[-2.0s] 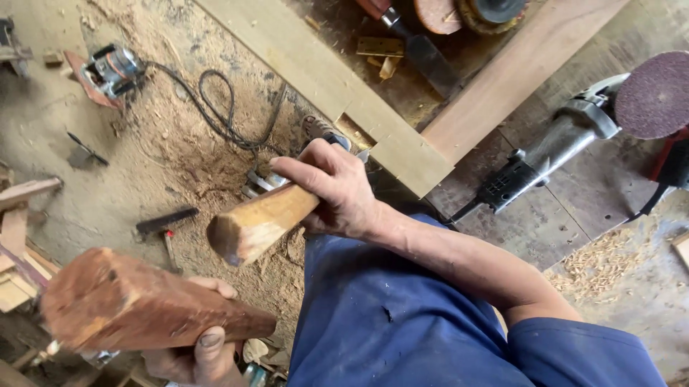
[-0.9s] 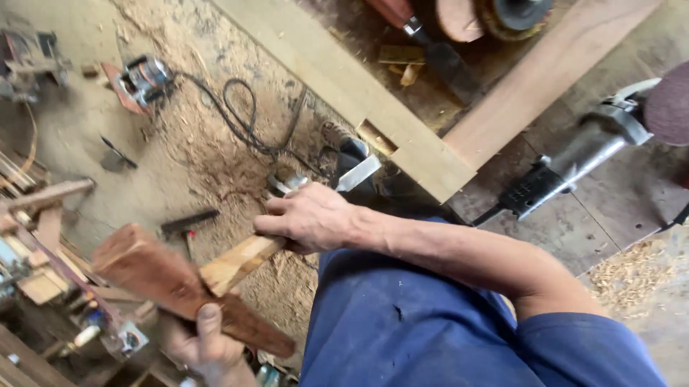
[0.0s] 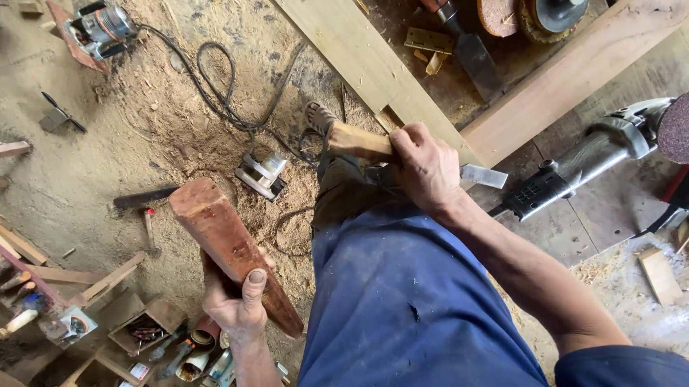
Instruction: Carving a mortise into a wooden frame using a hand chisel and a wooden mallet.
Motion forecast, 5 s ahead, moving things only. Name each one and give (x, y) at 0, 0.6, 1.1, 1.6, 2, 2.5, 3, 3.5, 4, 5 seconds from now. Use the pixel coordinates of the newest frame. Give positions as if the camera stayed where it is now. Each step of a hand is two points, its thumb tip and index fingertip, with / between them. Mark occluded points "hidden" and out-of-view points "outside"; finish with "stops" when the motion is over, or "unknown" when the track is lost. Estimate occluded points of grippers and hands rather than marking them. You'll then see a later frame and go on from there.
reddish wooden mallet: (231, 253) (234, 249) (238, 244) (185, 270) (191, 270) (186, 278) (190, 315) (200, 317) (141, 337) (157, 332)
chisel with pale wooden handle: (411, 156) (385, 217) (385, 207) (313, 216) (319, 218) (323, 221) (320, 221) (322, 219) (316, 228) (312, 216)
left hand: (257, 269)/(210, 236) (258, 264)/(221, 231) (261, 262)/(223, 231) (216, 285)/(176, 259) (224, 284)/(175, 254) (229, 298)/(177, 266) (241, 331)/(230, 332) (245, 335)/(226, 319) (204, 345)/(137, 327) (219, 339)/(152, 305)
right hand: (396, 160)/(397, 142) (366, 222)/(361, 212) (364, 212)/(364, 205) (295, 227)/(291, 220) (296, 221)/(293, 219) (303, 224)/(300, 221) (305, 221)/(296, 217) (306, 219)/(299, 219) (301, 228)/(290, 228) (306, 215)/(289, 207)

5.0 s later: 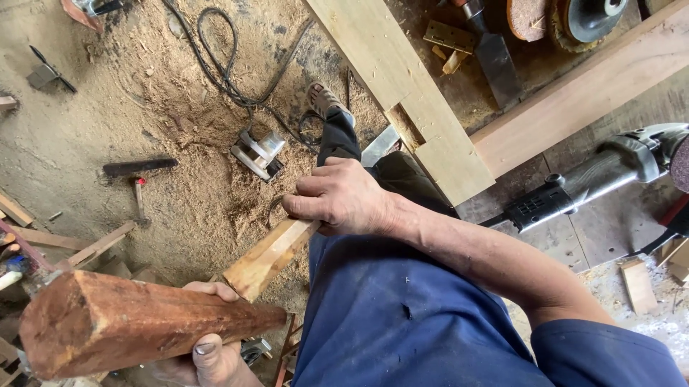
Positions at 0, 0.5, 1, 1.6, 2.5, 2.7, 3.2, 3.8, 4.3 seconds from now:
reddish wooden mallet: (145, 322) (171, 322) (205, 304) (149, 308) (131, 298) (148, 273) (160, 256) (103, 303) (143, 300)
chisel with pale wooden handle: (312, 213) (317, 210) (318, 210) (307, 205) (297, 193) (299, 191) (299, 190) (307, 195) (315, 197)
left hand: (210, 334)/(141, 293) (221, 319)/(208, 307) (254, 317)/(237, 309) (208, 324)/(165, 284) (195, 318)/(151, 278) (202, 302)/(188, 295) (204, 291)/(185, 287) (158, 321)/(91, 288) (229, 308)/(184, 275)
right hand: (306, 210)/(289, 202) (306, 208)/(292, 203) (295, 212)/(295, 202) (298, 204)/(280, 198) (283, 197)/(275, 182) (278, 195)/(274, 182) (272, 196)/(272, 181) (289, 198)/(286, 188) (299, 197)/(291, 189)

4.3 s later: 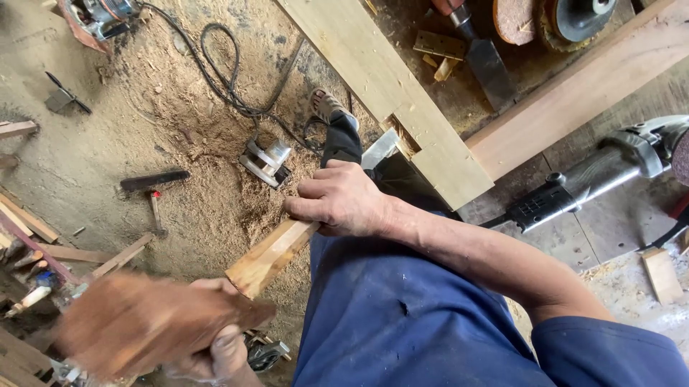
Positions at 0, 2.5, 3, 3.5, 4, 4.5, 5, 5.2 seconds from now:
reddish wooden mallet: (156, 320) (150, 333) (201, 298) (141, 346) (177, 344) (165, 357) (189, 323) (176, 322)
chisel with pale wooden handle: (314, 211) (316, 223) (325, 227) (329, 224) (324, 226) (335, 218) (334, 213) (323, 206)
left hand: (236, 324)/(194, 293) (211, 346)/(150, 303) (244, 326)/(225, 317) (142, 305)/(149, 296) (124, 342)/(110, 353) (66, 351)/(39, 344) (153, 344)/(159, 324) (217, 343)/(185, 318)
right hand: (299, 212)/(291, 205) (301, 223)/(297, 217) (308, 221)/(302, 222) (313, 221)/(301, 220) (317, 225)/(302, 224) (321, 223)/(308, 221) (320, 217)/(309, 215) (302, 214)/(299, 208)

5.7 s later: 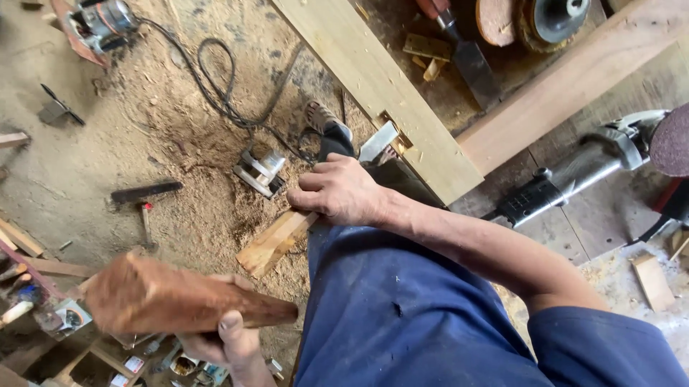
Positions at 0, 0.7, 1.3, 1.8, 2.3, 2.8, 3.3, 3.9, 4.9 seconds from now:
reddish wooden mallet: (183, 301) (185, 264) (116, 310) (446, 161) (212, 134) (140, 26) (176, 38) (245, 184) outside
chisel with pale wooden handle: (321, 196) (394, 140) (423, 158) (430, 160) (373, 51) (344, 45) (333, 66) (414, 167) (451, 57)
left hand: (232, 314)/(202, 296) (241, 294)/(175, 253) (222, 350)/(70, 247) (381, 240)/(432, 193) (250, 205)/(156, 102) (170, 75)/outside (199, 82)/(161, 3) (256, 183)/(234, 145) outside
right hand: (299, 203)/(298, 198) (378, 160)/(376, 96) (403, 170)/(388, 147) (413, 162)/(416, 175) (351, 70)/(358, 32) (336, 59)/(340, 47) (328, 93)/(331, 72) (387, 168)/(395, 163) (425, 67)/(447, 31)

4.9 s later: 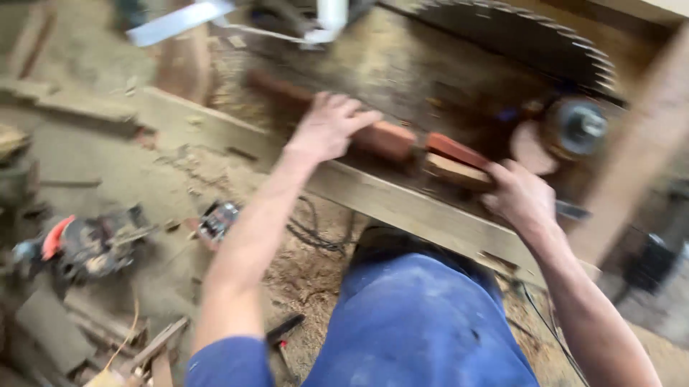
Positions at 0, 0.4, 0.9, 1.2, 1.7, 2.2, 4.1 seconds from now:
left hand: (344, 138)/(372, 119) (370, 242)/(384, 231) (455, 274)/(466, 265) (444, 269)/(452, 255) (423, 256)/(432, 244) (380, 243)/(389, 233) (253, 182)/(238, 160)
right hand: (484, 199)/(487, 170) (480, 302)/(488, 304) (484, 271)/(485, 256) (485, 268)/(481, 254) (484, 264)/(484, 254) (477, 270)/(480, 249) (482, 262)/(486, 246)

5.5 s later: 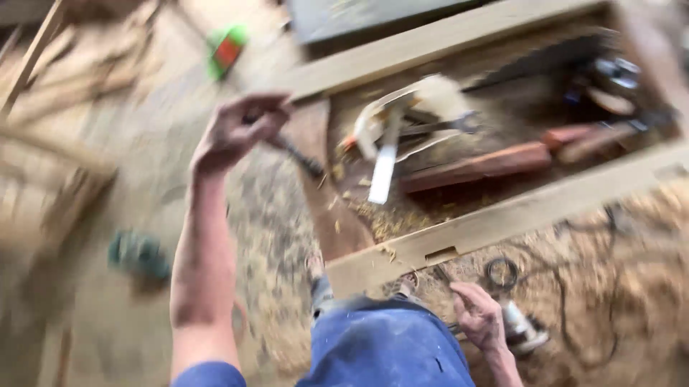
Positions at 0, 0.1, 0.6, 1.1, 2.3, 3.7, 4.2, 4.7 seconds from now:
chisel with pale wooden handle: (614, 138) (614, 138) (614, 138) (611, 137) (503, 117) stops
long metal bar clamp: (253, 120) (248, 107) (260, 103) (264, 115) (258, 106) (242, 124) (231, 114) (135, 66)
left hand: (272, 119)/(282, 102) (251, 128)/(274, 102) (278, 132)/(290, 122) (246, 120)/(240, 119) (269, 121)/(256, 111) (261, 127)/(242, 126) (253, 120)/(246, 122) (165, 82)/(152, 87)
right hand: (457, 297)/(453, 285) (458, 309)/(454, 298) (456, 328)/(456, 317) (600, 133)/(629, 123) (538, 128)/(542, 115) (246, 135)/(257, 131) (256, 119)/(250, 131) (166, 82)/(172, 85)

